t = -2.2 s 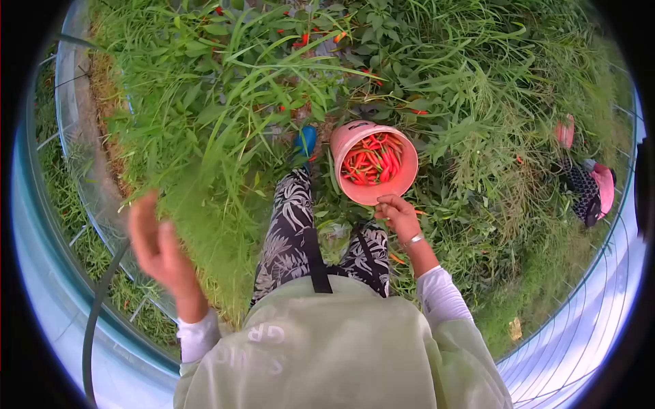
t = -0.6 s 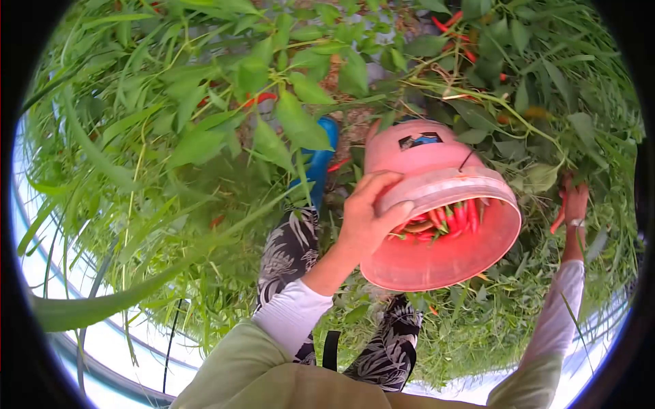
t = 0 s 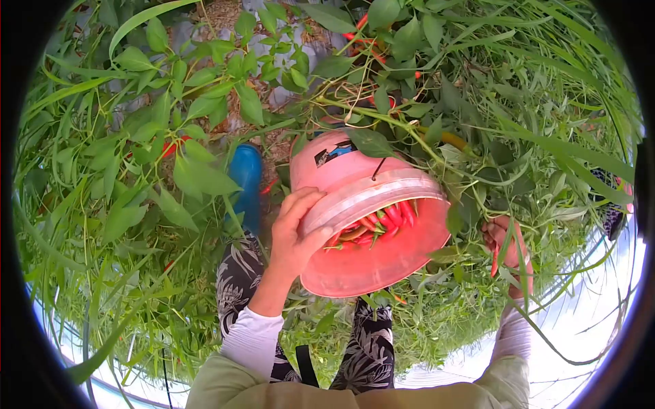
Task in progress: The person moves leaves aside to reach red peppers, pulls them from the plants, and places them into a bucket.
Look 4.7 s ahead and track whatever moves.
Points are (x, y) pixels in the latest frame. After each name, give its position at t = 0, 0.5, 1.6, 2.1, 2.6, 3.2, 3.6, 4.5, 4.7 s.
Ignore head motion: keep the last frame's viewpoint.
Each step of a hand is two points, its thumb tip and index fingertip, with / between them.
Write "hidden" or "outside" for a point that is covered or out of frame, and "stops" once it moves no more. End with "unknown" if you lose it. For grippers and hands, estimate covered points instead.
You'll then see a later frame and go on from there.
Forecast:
pink plastic bucket: (368, 213) (373, 206) (382, 205) (372, 196) (382, 196) (387, 203) (392, 205) (359, 193) (357, 190)
handful of red chili peppers: (496, 258) (493, 287) (451, 150) (432, 174) (430, 170) (432, 176) (442, 184) (426, 145) (426, 148)
left hand: (328, 228)/(319, 197) (342, 250)/(330, 209) (337, 233)/(328, 187) (335, 233)/(326, 184) (338, 235)/(326, 184) (339, 235)/(325, 185) (341, 236)/(326, 185) (332, 236)/(325, 186) (332, 235)/(325, 185)
right hand: (489, 223)/(484, 231) (499, 264)/(494, 256) (458, 116)/(454, 110) (418, 140)/(415, 143) (407, 136)/(405, 132) (412, 136)/(407, 133) (435, 146)/(432, 146) (387, 116)/(390, 113) (382, 121)/(388, 117)

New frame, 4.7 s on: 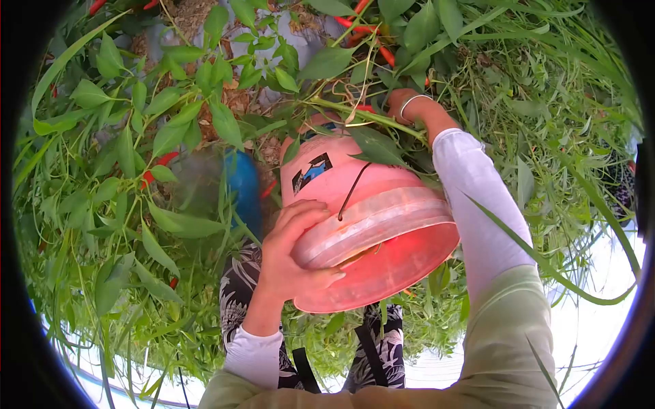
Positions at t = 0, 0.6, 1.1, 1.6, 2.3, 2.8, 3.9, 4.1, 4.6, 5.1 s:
pink plastic bucket: (364, 220) (374, 224) (373, 228) (375, 227) (375, 225) (384, 229) (377, 217) (377, 217) (379, 221) (387, 221)
handful of red chili peppers: (438, 148) (439, 158) (443, 169) (449, 161) (480, 162) (528, 269) hidden hidden hidden hidden
right hand: (389, 118)/(395, 112) (400, 118)/(401, 91) (415, 117)/(417, 94) (421, 116)/(416, 113) (477, 117)/(471, 114) (506, 307)/(498, 282) (443, 118)/(439, 110) (431, 108)/(438, 108) (431, 128)/(437, 123) (486, 118)/(488, 114)

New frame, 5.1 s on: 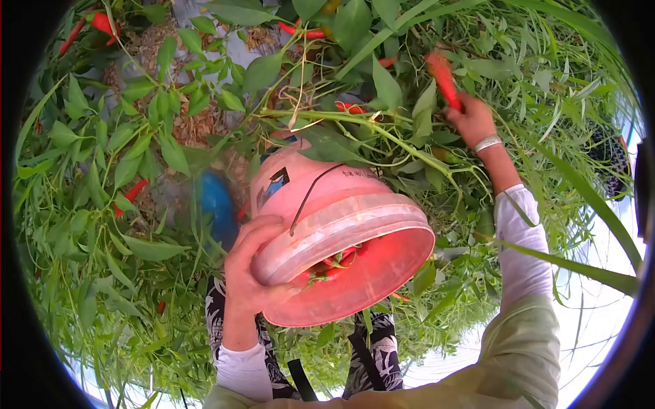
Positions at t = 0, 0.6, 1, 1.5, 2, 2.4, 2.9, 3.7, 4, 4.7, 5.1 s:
pink plastic bucket: (340, 233) (325, 232) (329, 234) (332, 232) (322, 233) (328, 235) (329, 233) (330, 232) (333, 232) (332, 235) (346, 231)
handful of red chili peppers: (444, 82) (550, 124) (413, 111) (451, 109) (342, 81) (352, 120) (342, 103) (493, 130) (564, 253) hidden hidden
leafy pepper plant branch: (363, 123) (375, 105) (354, 122) (348, 118) (339, 110) (324, 135) (360, 118) stops
right hand: (451, 110)/(454, 105) (522, 124)/(521, 131) (406, 147)/(404, 135) (423, 121)/(422, 101) (369, 108)/(366, 96) (373, 138)/(369, 124) (360, 128)/(370, 123) (475, 120)/(473, 116) (514, 276)/(506, 257) (383, 115)/(379, 105) (388, 109)/(385, 107)

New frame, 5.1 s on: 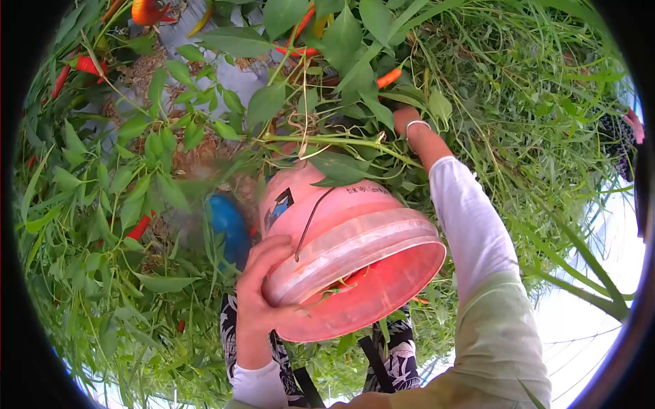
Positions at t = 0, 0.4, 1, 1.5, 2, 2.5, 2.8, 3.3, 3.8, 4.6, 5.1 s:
handful of red chili peppers: hidden hidden (415, 108) (445, 136) (454, 151) (507, 151) (509, 137) (511, 113) hidden hidden hidden
leafy pepper plant branch: (356, 142) (356, 142) (356, 142) (356, 142) (356, 142) (368, 122) (356, 123) stops
right hand: (390, 115)/(387, 112) (386, 81)/(380, 83) (425, 75)/(416, 75) (442, 103)/(437, 106) (439, 116)/(443, 119) (494, 105)/(486, 96) (395, 43)/(391, 36) (514, 74)/(511, 68) (308, 350)/(300, 339) outside (323, 13)/(314, 10)

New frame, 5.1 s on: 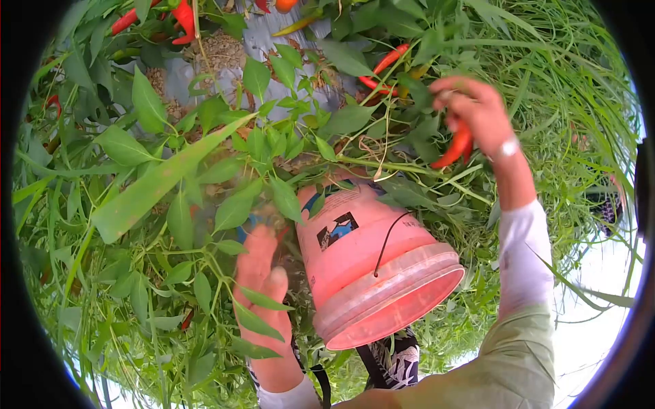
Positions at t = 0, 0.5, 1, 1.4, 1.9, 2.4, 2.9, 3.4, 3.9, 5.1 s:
bunch of red and orange chili peppers: (455, 146) (417, 127) (412, 127) (519, 151) (390, 68) (419, 69) (419, 99) (459, 92) (520, 91) (423, 92)
left hand: (281, 273)/(257, 230) (287, 267)/(267, 226) (314, 266)/(292, 228) (311, 268)/(294, 229) (291, 261)/(278, 221) (283, 257)/(275, 217) (276, 262)/(269, 218) unknown
right hand: (450, 96)/(439, 85) (414, 83)/(413, 83) (420, 86)/(417, 87) (534, 121)/(530, 120) (372, 24)/(377, 26) (414, 31)/(422, 24) (411, 69)/(416, 63) (452, 59)/(455, 55) (526, 65)/(524, 63) (404, 76)/(410, 71)

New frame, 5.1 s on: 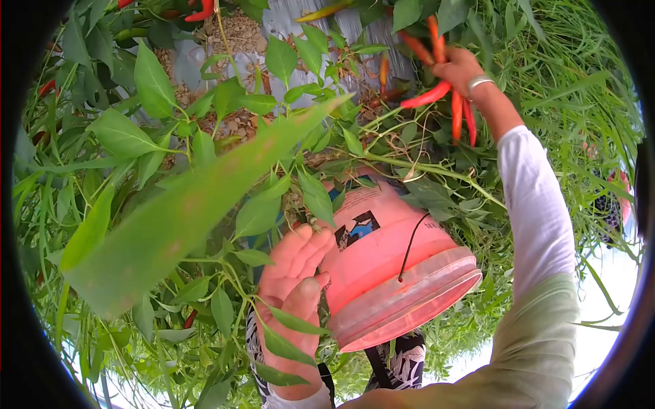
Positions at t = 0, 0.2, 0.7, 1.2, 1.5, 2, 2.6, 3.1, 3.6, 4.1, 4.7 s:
pink plastic bucket: (397, 264) (397, 264) (397, 264) (397, 264) (397, 264) (393, 284) outside (346, 104) (364, 90) (279, 150) (279, 150)
bunch of red and orange chili peppers: (448, 90) (466, 85) (554, 130) (473, 335) (416, 291) hidden hidden hidden hidden hidden hidden
long grass stalk: hidden hidden hidden hidden hidden hidden hidden hidden hidden (267, 376) (217, 383)
left hand: (307, 277)/(298, 229) (313, 278)/(304, 230) (321, 287)/(309, 235) (335, 295)/(324, 249) (348, 319)/(319, 286) (340, 339)/(322, 314) unknown
right hand: (433, 72)/(438, 67) (461, 57)/(457, 57) (563, 110)/(551, 98) (461, 361)/(465, 341) (449, 336)/(463, 312) (430, 307)/(428, 296) (491, 389)/(485, 370) (438, 189)/(431, 166) (459, 150)/(450, 148) (443, 226)/(436, 210) outside

